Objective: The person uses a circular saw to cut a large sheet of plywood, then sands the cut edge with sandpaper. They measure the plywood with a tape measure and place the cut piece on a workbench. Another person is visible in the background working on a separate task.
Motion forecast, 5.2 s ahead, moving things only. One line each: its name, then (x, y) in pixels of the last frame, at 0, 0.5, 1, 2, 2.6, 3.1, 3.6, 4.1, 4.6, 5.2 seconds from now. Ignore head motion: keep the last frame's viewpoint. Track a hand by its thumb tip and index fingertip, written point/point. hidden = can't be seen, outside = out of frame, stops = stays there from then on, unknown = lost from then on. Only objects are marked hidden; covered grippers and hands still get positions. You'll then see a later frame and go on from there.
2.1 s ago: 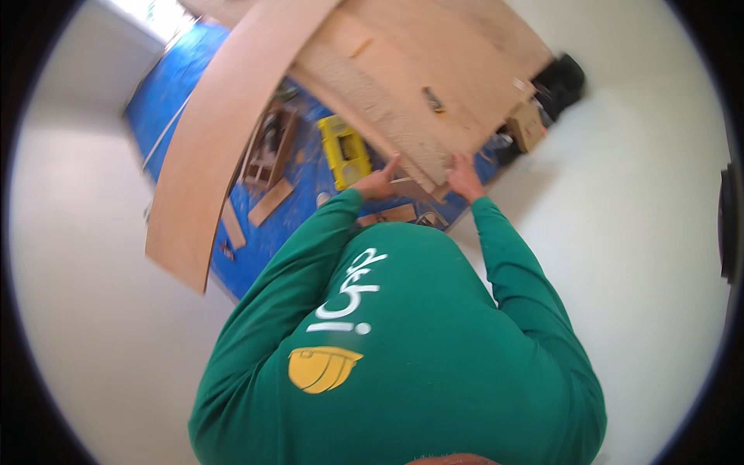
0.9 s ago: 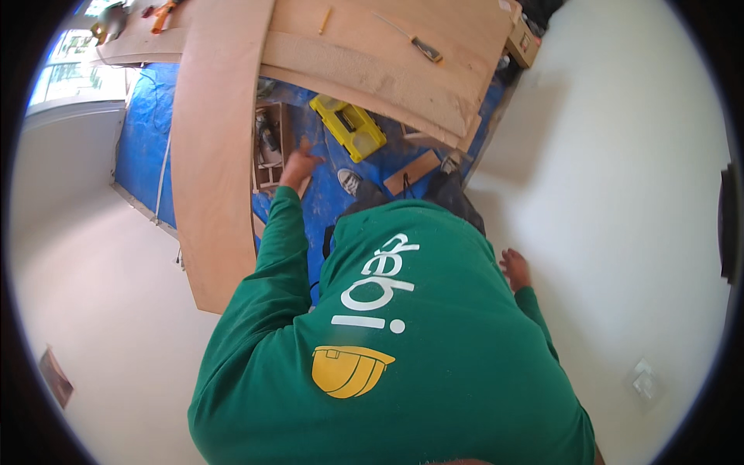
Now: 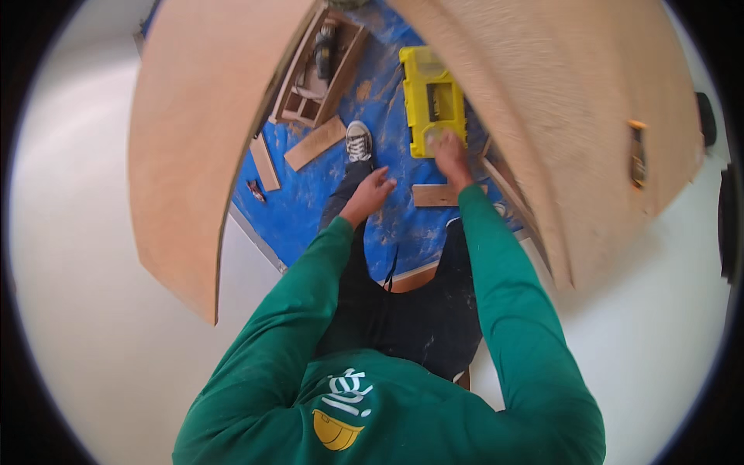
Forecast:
black toolbox with yellow lid: (432, 101) (437, 102) (442, 102) (443, 104) (438, 113) (434, 122) stops
wooden hand plane: hidden hidden hidden hidden hidden hidden (410, 249) (332, 311) (341, 204) (326, 132)
long plywood panel: (198, 110) (198, 110) (198, 110) (198, 110) (198, 110) (198, 110) (198, 110) (198, 110) (223, 60) (229, 87)
left hand: (395, 182)/(386, 168) (395, 119)/(389, 113) (423, 93)/(428, 83) (423, 84)/(424, 80) (432, 67)/(425, 60) (430, 66)/(421, 54) (412, 253)/(424, 233) (303, 339)/(324, 363) (159, 54)/(175, 44) (214, 5)/outside
right hand: (428, 140)/(441, 133) (463, 105)/(465, 110) (500, 106)/(497, 108) (519, 134)/(518, 132) (511, 140)/(510, 137) (496, 153)/(497, 149) (396, 280)/(399, 267) (366, 303)/(338, 278) (335, 215)/(340, 198) (313, 142)/(336, 112)

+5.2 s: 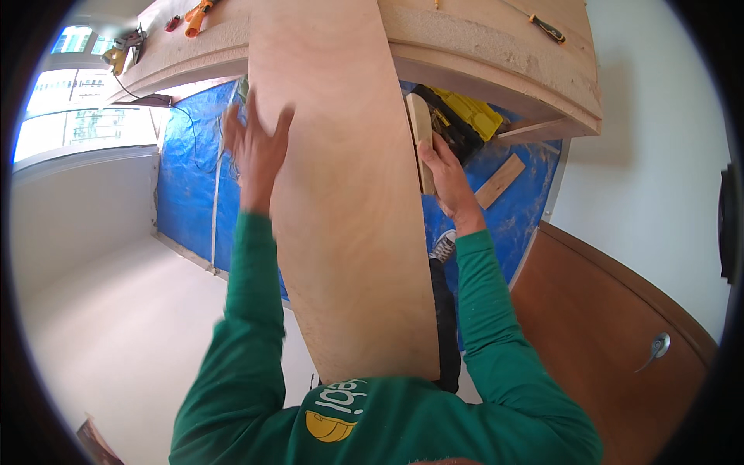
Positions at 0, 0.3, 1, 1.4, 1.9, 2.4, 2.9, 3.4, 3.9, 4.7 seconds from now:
wooden hand plane: (422, 143) (401, 82) (396, 83) (413, 204) (401, 107) (392, 93) (388, 82) hidden hidden (396, 184)
long plywood panel: (339, 157) (341, 151) (335, 169) (332, 174) (334, 179) (327, 179) stops
left hand: (295, 110)/(250, 89) (318, 47)/(279, 34) (322, 62)/(291, 40) (312, 44)/(276, 35) (312, 45)/(276, 36) (308, 50)/(275, 36) (305, 50)/(274, 39) (308, 47)/(272, 36) (309, 48)/(273, 36) (310, 56)/(278, 38)
right hand: (423, 145)/(415, 135) (401, 77)/(396, 74) (389, 90)/(389, 87) (409, 203)/(405, 193) (389, 110)/(389, 110) (383, 88)/(383, 102) (378, 81)/(385, 77) (376, 65)/(381, 55) (379, 74)/(376, 56) (388, 189)/(395, 174)

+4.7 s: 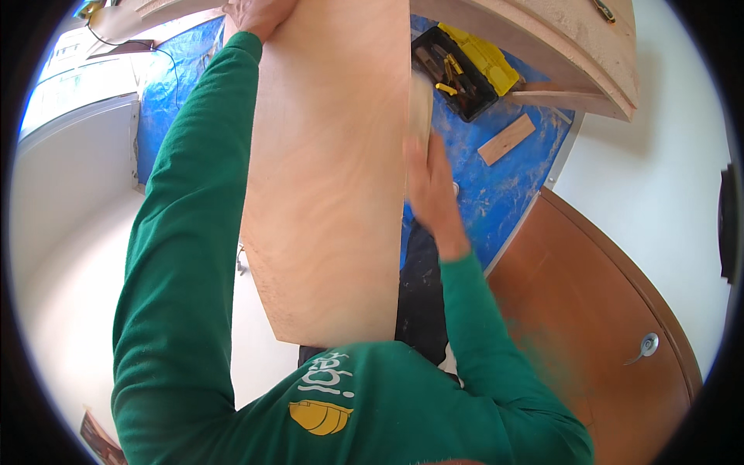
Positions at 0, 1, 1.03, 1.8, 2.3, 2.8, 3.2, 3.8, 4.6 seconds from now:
wooden hand plane: (420, 130) (414, 52) (416, 66) (423, 105) (422, 132) (420, 141) (421, 145) (418, 161) (417, 43)
long plywood panel: (330, 119) (316, 123) (317, 125) (326, 134) (329, 132) (328, 134) (329, 137) (329, 138) (327, 131)
right hand: (413, 136)/(417, 118) (412, 41)/(402, 40) (415, 68)/(406, 60) (413, 116)/(412, 92) (409, 147)/(412, 116) (410, 150)/(416, 126) (408, 144)/(413, 123) (410, 167)/(408, 157) (412, 34)/(402, 24)

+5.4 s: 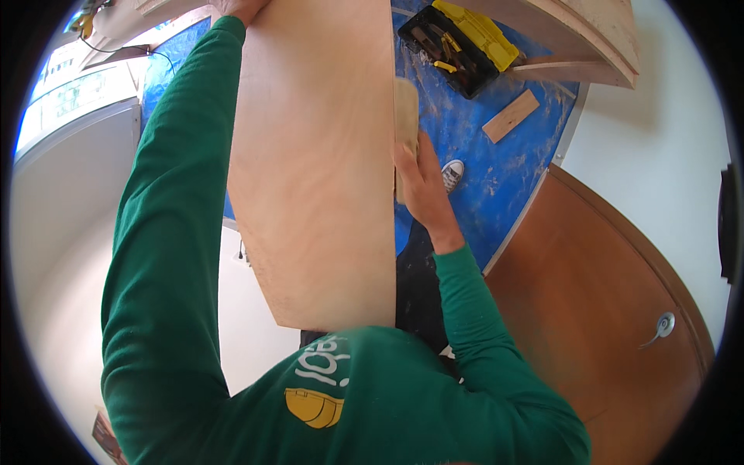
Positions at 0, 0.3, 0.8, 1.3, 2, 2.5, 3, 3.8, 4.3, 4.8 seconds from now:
wooden hand plane: (406, 139) (446, 182) (485, 129) (399, 124) (398, 144) (395, 110) (391, 69) (389, 33) (390, 50) (389, 103)
long plywood panel: (315, 112) (302, 116) (302, 116) (305, 97) (304, 102) (303, 94) (297, 96) stops
left hand: outside (411, 111)/(431, 51) (462, 189)/(480, 166) outside outside outside outside outside stops
right hand: (401, 149)/(400, 134) (439, 208)/(453, 178) (498, 118)/(470, 109) (404, 122)/(398, 110) (395, 127)/(399, 100) (393, 93)/(396, 76) (389, 60)/(390, 56) (382, 23)/(388, 36) (380, 47)/(391, 54) (379, 91)/(388, 95)

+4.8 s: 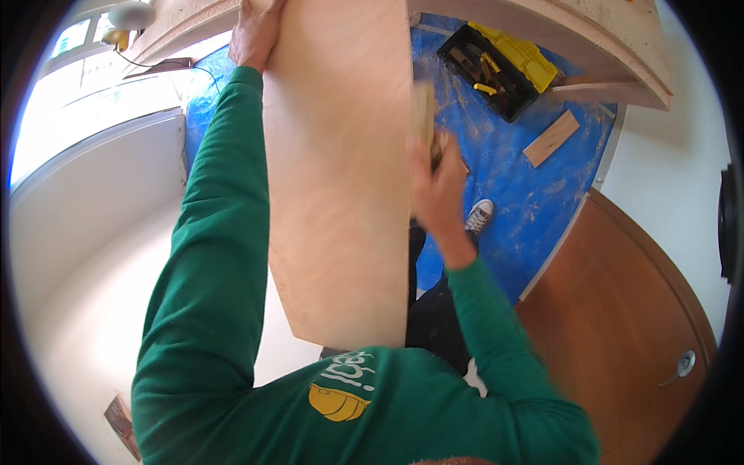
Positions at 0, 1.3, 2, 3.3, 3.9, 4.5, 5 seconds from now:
wooden hand plane: (423, 142) (415, 136) (416, 119) (403, 31) (403, 84) (411, 161) (407, 121)
long plywood panel: (338, 128) (316, 134) (310, 127) hidden (304, 121) stops
right hand: (412, 131)/(423, 132) (417, 148)/(417, 120) (414, 107)/(407, 89) (406, 35)/(389, 42) (406, 85)/(393, 86) (412, 156)/(400, 141) (412, 112)/(399, 109)

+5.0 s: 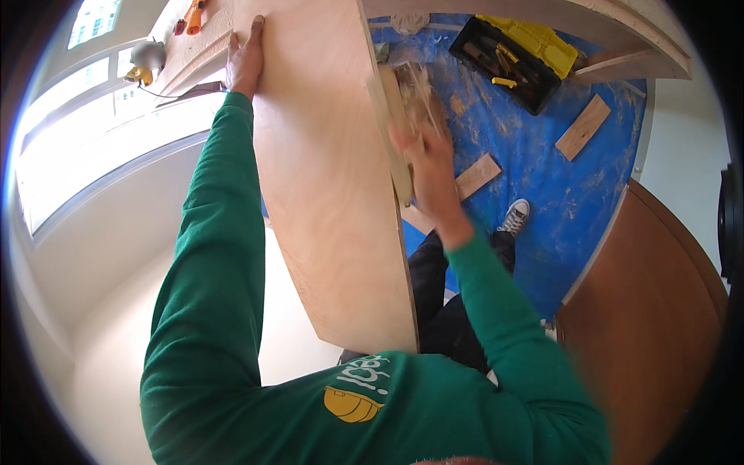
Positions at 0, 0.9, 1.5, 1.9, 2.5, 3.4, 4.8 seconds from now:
wooden hand plane: (394, 133) (380, 32) (379, 28) (376, 27) (380, 35) (393, 111) (394, 71)
right hand: (393, 124)/(387, 121) (375, 32)/(369, 39) (374, 17)/(368, 34) (368, 25)/(369, 36) (372, 24)/(366, 38) (392, 96)/(385, 92) (397, 64)/(388, 64)

